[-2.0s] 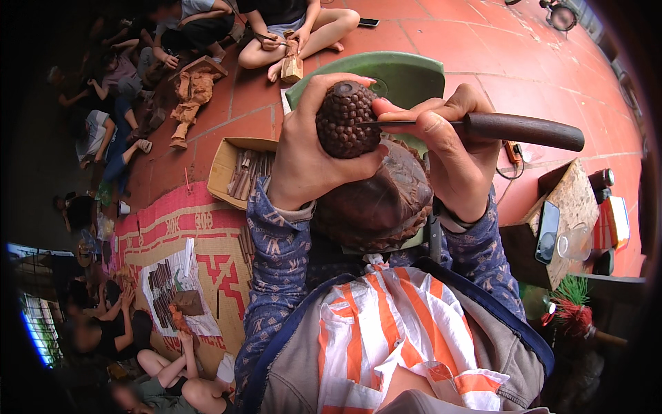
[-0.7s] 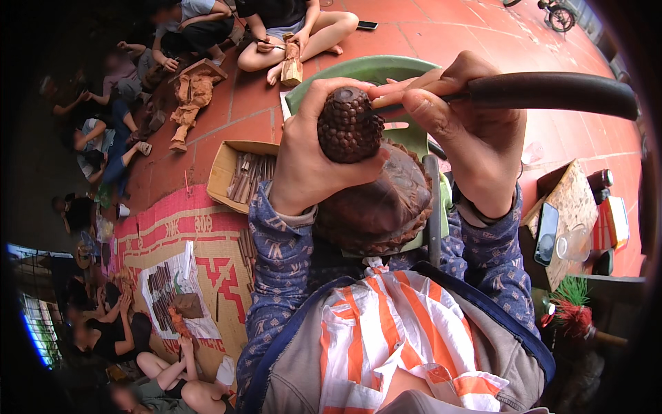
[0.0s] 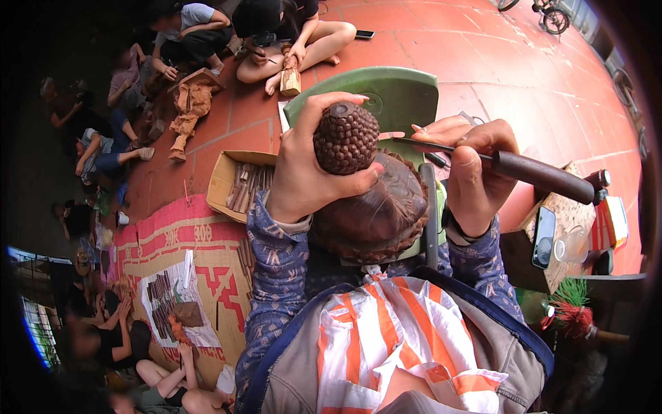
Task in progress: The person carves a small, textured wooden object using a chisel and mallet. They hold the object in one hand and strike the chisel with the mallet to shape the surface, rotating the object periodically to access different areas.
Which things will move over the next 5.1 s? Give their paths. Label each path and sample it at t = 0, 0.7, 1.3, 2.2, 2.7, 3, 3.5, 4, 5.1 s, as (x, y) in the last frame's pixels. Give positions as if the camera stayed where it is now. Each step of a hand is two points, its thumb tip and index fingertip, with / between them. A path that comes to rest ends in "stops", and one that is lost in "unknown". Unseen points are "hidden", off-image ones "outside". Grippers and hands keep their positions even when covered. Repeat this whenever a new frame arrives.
wooden-handled carving chisel: (499, 161) (441, 248) (409, 246) (397, 249) (413, 241) (407, 247) (452, 225) (461, 196) (456, 97)
dark wooden Buddha statue: (364, 188) (392, 174) (379, 174) (372, 178) (368, 178) (368, 179) (366, 188) stops
left hand: (381, 170)/(352, 100) (353, 201)/(335, 191) (380, 208)/(327, 77) (372, 193)/(341, 94) (377, 188)/(346, 95) (376, 194)/(346, 96) (372, 197)/(299, 92) (380, 218)/(364, 208) (376, 164)/(308, 111)
right hand: (451, 146)/(460, 134) (414, 276)/(406, 241) (380, 267)/(385, 236) (363, 240)/(379, 224) (368, 239)/(390, 224) (367, 239)/(386, 225) (433, 250)/(427, 199) (408, 219)/(414, 204) (398, 119)/(424, 107)

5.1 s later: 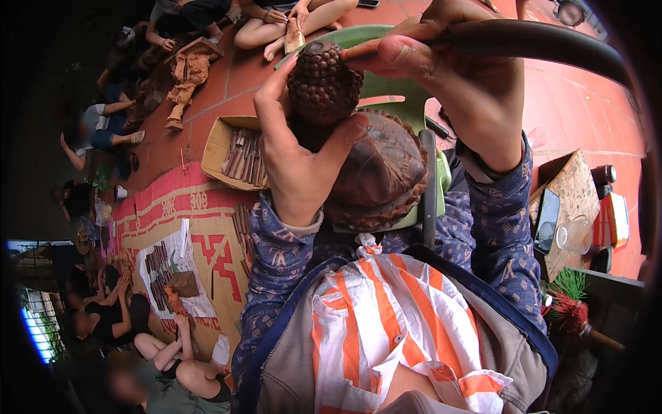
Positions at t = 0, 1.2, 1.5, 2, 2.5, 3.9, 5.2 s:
wooden-handled carving chisel: (457, 37) (464, 50) (463, 62) (493, 46) (458, 188) (447, 212) (470, 43)
left hand: (367, 119)/(292, 61) (369, 134)/(291, 65) (370, 135)/(293, 67) (377, 148)/(291, 69) (351, 167)/(340, 155) (353, 176)/(374, 152) (366, 117)/(300, 50)
right hand: (388, 58)/(420, 49) (401, 54)/(414, 49) (401, 62)/(416, 49) (430, 87)/(454, 80) (409, 202)/(412, 172) (409, 230)/(409, 200) (398, 46)/(400, 39)

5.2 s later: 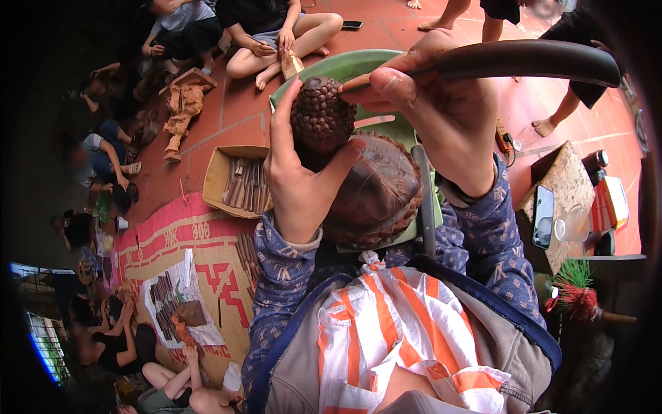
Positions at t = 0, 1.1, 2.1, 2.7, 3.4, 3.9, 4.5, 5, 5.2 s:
wooden-handled carving chisel: (443, 66) (436, 75) (440, 60) (430, 44) (434, 59) (446, 53) (423, 211) (393, 205) (394, 207)
left hand: (359, 141)/(295, 83) (366, 141)/(300, 86) (365, 141)/(294, 82) (364, 145)/(293, 86) (363, 145)/(294, 88) (369, 153)/(288, 86) (336, 166)/(313, 145) (377, 148)/(342, 60) (378, 146)/(346, 70)
right hand: (382, 78)/(383, 70) (377, 107)/(389, 102) (383, 75)/(391, 77) (384, 68)/(386, 71) (374, 79)/(381, 75) (406, 75)/(410, 87) (448, 262)/(402, 208) (358, 222)/(364, 201) (363, 235)/(366, 204)

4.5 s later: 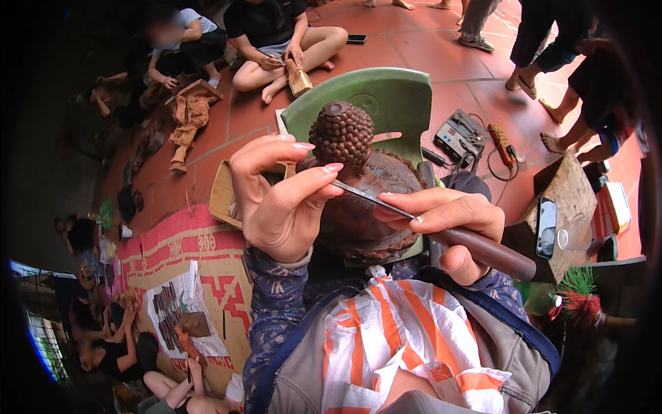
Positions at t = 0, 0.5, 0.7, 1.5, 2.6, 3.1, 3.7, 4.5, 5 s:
wooden-handled carving chisel: (434, 228) (404, 221) (405, 224) (397, 224) (397, 210) (392, 225) (396, 219) (388, 235) (389, 236)
left hand: (350, 185)/(330, 165) (391, 169)/(356, 82) (391, 167)/(360, 91) (390, 170)/(357, 100) (391, 156)/(353, 101) (387, 178)/(356, 95) (389, 173)/(354, 95) (386, 165)/(353, 95) (386, 163)/(352, 100)
right hand: (457, 274)/(414, 225) (371, 238)/(377, 218) (376, 250)/(379, 221) (362, 239)/(373, 220) (370, 234)/(374, 206) (358, 236)/(374, 219) (369, 232)/(379, 214) (348, 240)/(371, 224) (350, 237)/(375, 218)

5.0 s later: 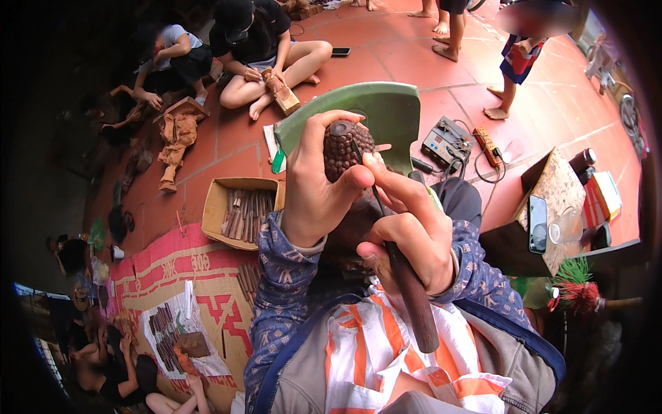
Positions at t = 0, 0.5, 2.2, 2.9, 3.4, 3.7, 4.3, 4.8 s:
wooden-handled carving chisel: (391, 243) (408, 244) (452, 208) (446, 205) (482, 145) (450, 163) (462, 166) (495, 107)
left hand: (386, 176)/(348, 117) (390, 189)/(349, 118) (394, 183)/(347, 118) (393, 167)/(349, 123) (393, 170)/(345, 126) (393, 168)/(338, 125) (393, 173)/(344, 124) (388, 177)/(339, 130)
right hand: (354, 247)/(376, 227) (364, 254)/(387, 236) (441, 230)/(429, 215) (415, 224)/(418, 210) (495, 147)/(467, 163) (453, 156)/(439, 180) (440, 160)/(421, 181) (509, 106)/(469, 119)

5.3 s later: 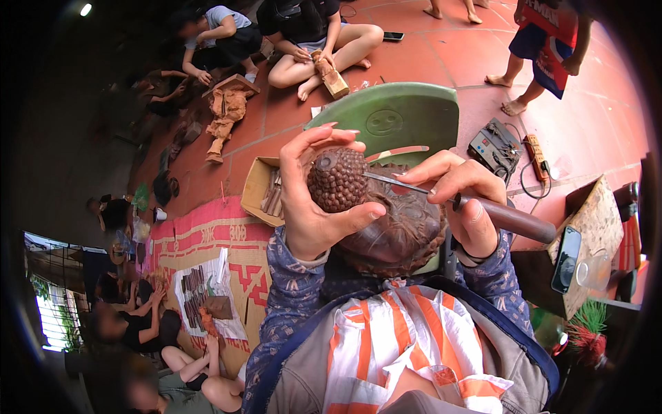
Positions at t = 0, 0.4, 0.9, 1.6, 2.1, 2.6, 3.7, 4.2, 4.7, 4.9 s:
wooden-handled carving chisel: (460, 201) (445, 243) (458, 237) (449, 175) (427, 144) (426, 159) (423, 141) (416, 132) (423, 139) (427, 144)
dark wooden Buddha statue: (374, 213) (367, 218) (367, 218) (376, 215) (364, 211) (361, 212) (364, 214) stops
left hand: (388, 207)/(339, 144) (372, 247)/(343, 233) (298, 207)/(278, 203) (379, 185)/(320, 130) (367, 191)/(308, 146) (369, 188)/(313, 143) (368, 189)/(314, 147) stops
right hand: (468, 208)/(427, 198) (458, 264)/(407, 242) (480, 258)/(433, 229) (425, 200)/(417, 167) (390, 147)/(395, 152) (384, 160)/(390, 164) (387, 147)/(401, 148) (384, 145)/(390, 145) (390, 144)/(404, 146) (388, 148)/(404, 150)

